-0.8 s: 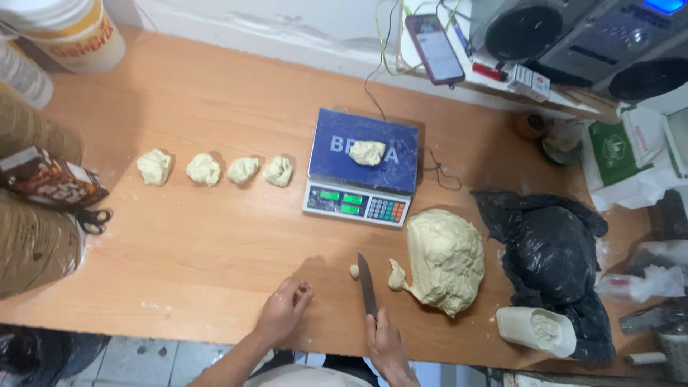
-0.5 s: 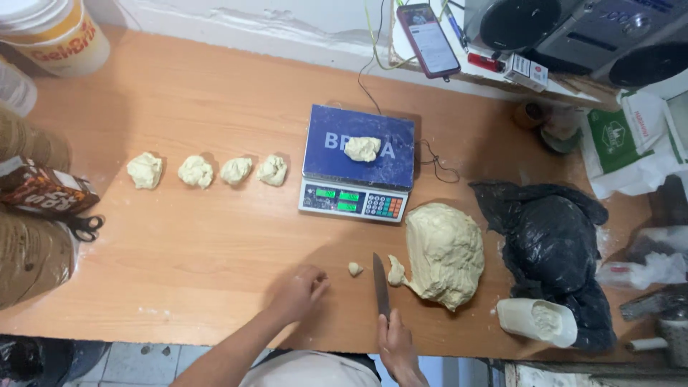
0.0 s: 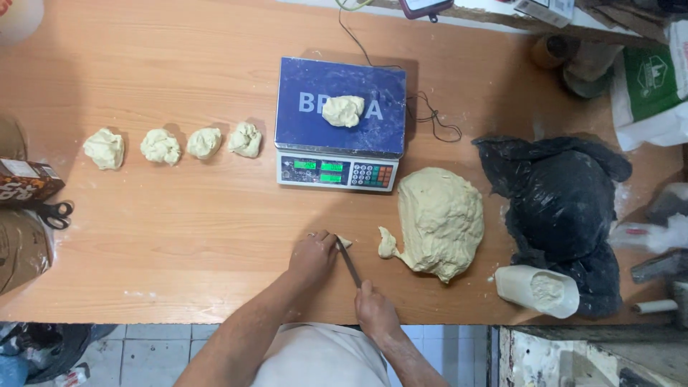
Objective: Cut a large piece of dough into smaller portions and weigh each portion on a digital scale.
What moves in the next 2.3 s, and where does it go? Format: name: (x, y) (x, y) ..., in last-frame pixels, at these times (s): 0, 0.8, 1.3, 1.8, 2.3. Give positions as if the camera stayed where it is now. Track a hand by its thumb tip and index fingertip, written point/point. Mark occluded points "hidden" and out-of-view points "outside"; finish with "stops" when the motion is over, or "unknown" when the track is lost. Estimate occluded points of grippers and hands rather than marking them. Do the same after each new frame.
kitchen knife: (350, 266) (392, 247) (380, 214) (390, 188) (312, 205)
dough portion: (343, 110) (343, 110) (343, 110) (343, 110) (286, 137)
left hand: (336, 246)/(333, 243) (355, 109)/(329, 101) (272, 244)/(268, 235) (222, 159)/(222, 140) (249, 123)/(273, 118)
right hand: (358, 290)/(366, 290) (393, 273)/(399, 271) (376, 238)/(382, 240) (381, 209)/(383, 216) (325, 233)/(330, 229)

